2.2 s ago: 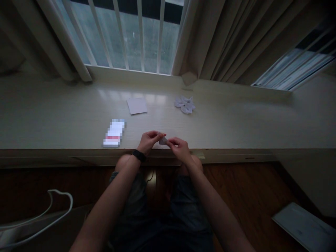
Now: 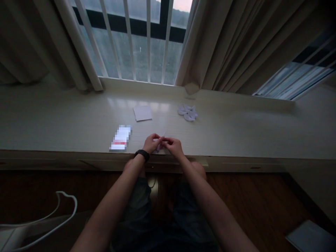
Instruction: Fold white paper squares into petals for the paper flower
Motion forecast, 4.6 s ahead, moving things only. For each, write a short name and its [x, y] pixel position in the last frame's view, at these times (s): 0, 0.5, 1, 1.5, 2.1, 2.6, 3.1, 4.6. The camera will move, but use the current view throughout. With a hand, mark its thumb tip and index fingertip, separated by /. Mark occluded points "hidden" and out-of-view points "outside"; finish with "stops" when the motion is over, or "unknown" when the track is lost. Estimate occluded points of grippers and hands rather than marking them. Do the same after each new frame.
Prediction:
left hand: [164, 137]/[160, 140] [165, 137]/[162, 141] [164, 139]/[162, 140] [165, 140]/[163, 139] [166, 145]/[163, 137] [161, 140]/[162, 137] stops
right hand: [162, 142]/[162, 140] [163, 142]/[162, 140] [165, 141]/[165, 142] [166, 142]/[166, 142] [164, 141]/[165, 141] [166, 140]/[168, 141] [168, 139]/[167, 135] [166, 141]/[167, 137]

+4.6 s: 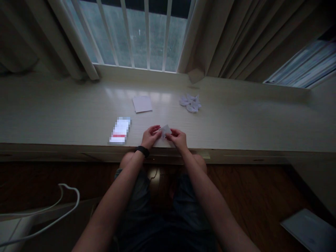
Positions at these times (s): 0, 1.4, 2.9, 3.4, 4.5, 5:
left hand: [162, 131]/[160, 127] [164, 135]/[163, 137] [161, 133]/[162, 133] [165, 137]/[165, 134] [166, 137]/[163, 131] [164, 133]/[162, 136]

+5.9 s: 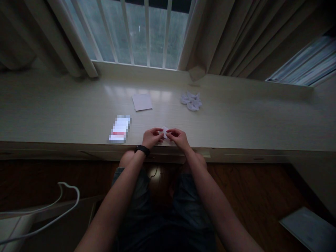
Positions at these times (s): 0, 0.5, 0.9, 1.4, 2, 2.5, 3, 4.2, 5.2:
left hand: [165, 134]/[163, 131] [164, 139]/[164, 136] [162, 142]/[162, 137] [162, 140]/[162, 138] [160, 135]/[161, 136] [165, 131]/[163, 133] [165, 132]/[163, 127] [168, 133]/[165, 132] [168, 136]/[165, 133]
right hand: [167, 134]/[167, 133] [167, 142]/[164, 136] [169, 142]/[166, 138] [171, 141]/[165, 138] [170, 137]/[168, 135] [172, 132]/[172, 133] [172, 132]/[172, 132] [168, 134]/[170, 132] [169, 133]/[171, 130]

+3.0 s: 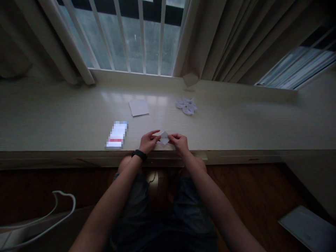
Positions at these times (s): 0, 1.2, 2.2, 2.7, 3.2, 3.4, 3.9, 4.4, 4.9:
right hand: [169, 136]/[169, 136] [165, 138]/[167, 137] [166, 138]/[168, 134] [166, 141]/[169, 135] [165, 142]/[166, 140] [165, 141]/[165, 138] [165, 140]/[165, 138] [166, 139]/[166, 137] [165, 137]/[166, 137]

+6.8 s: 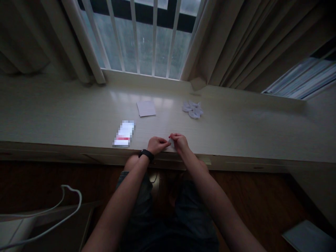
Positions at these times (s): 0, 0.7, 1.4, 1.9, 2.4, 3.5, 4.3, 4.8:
left hand: [170, 143]/[167, 145] [169, 140]/[166, 142] [165, 137]/[163, 137] [166, 136]/[165, 138] [167, 139]/[166, 139] [169, 141]/[166, 140] stops
right hand: [169, 135]/[170, 138] [169, 138]/[169, 139] [169, 139]/[167, 138] [169, 139]/[168, 139] [169, 140]/[169, 138] [168, 141]/[168, 140] [168, 142]/[169, 139] [168, 139]/[167, 137]

